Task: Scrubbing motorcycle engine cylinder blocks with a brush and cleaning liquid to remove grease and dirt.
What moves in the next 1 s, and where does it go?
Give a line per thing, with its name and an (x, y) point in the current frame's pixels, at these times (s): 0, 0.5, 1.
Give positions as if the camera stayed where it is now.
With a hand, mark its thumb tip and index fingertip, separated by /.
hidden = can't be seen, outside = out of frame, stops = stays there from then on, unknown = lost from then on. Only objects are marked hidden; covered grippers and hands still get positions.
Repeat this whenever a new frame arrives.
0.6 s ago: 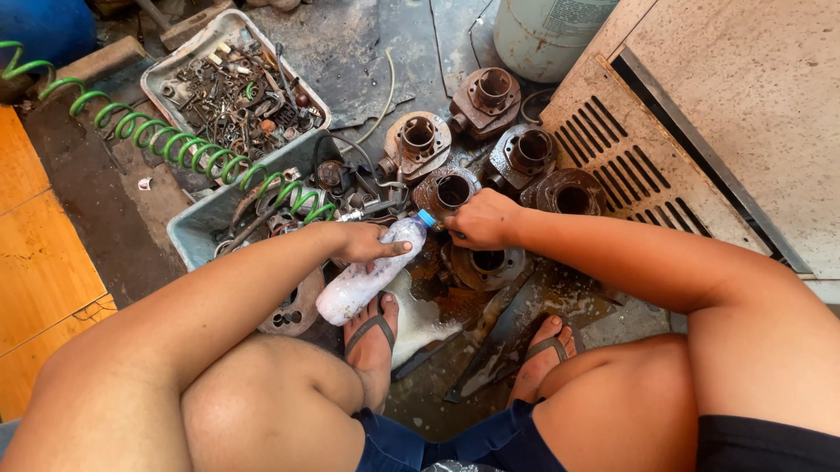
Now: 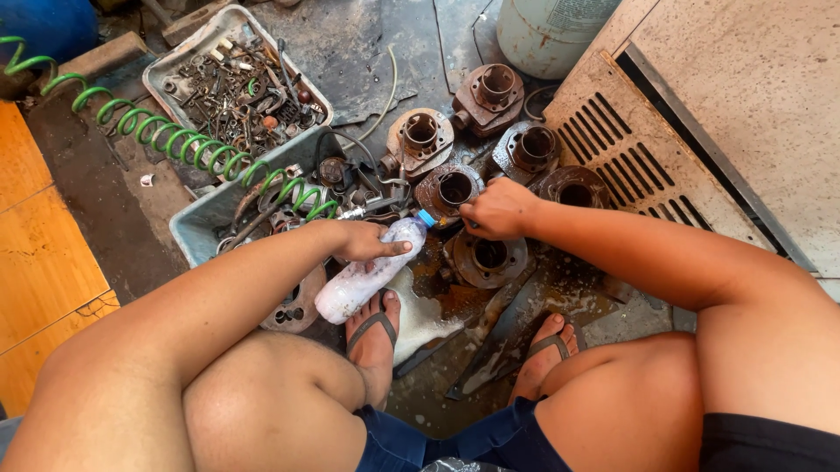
small wooden-handled brush: (450, 222) (474, 165) (445, 161)
right hand: (469, 229)/(479, 221) (472, 154)/(470, 161) (445, 148)/(449, 158)

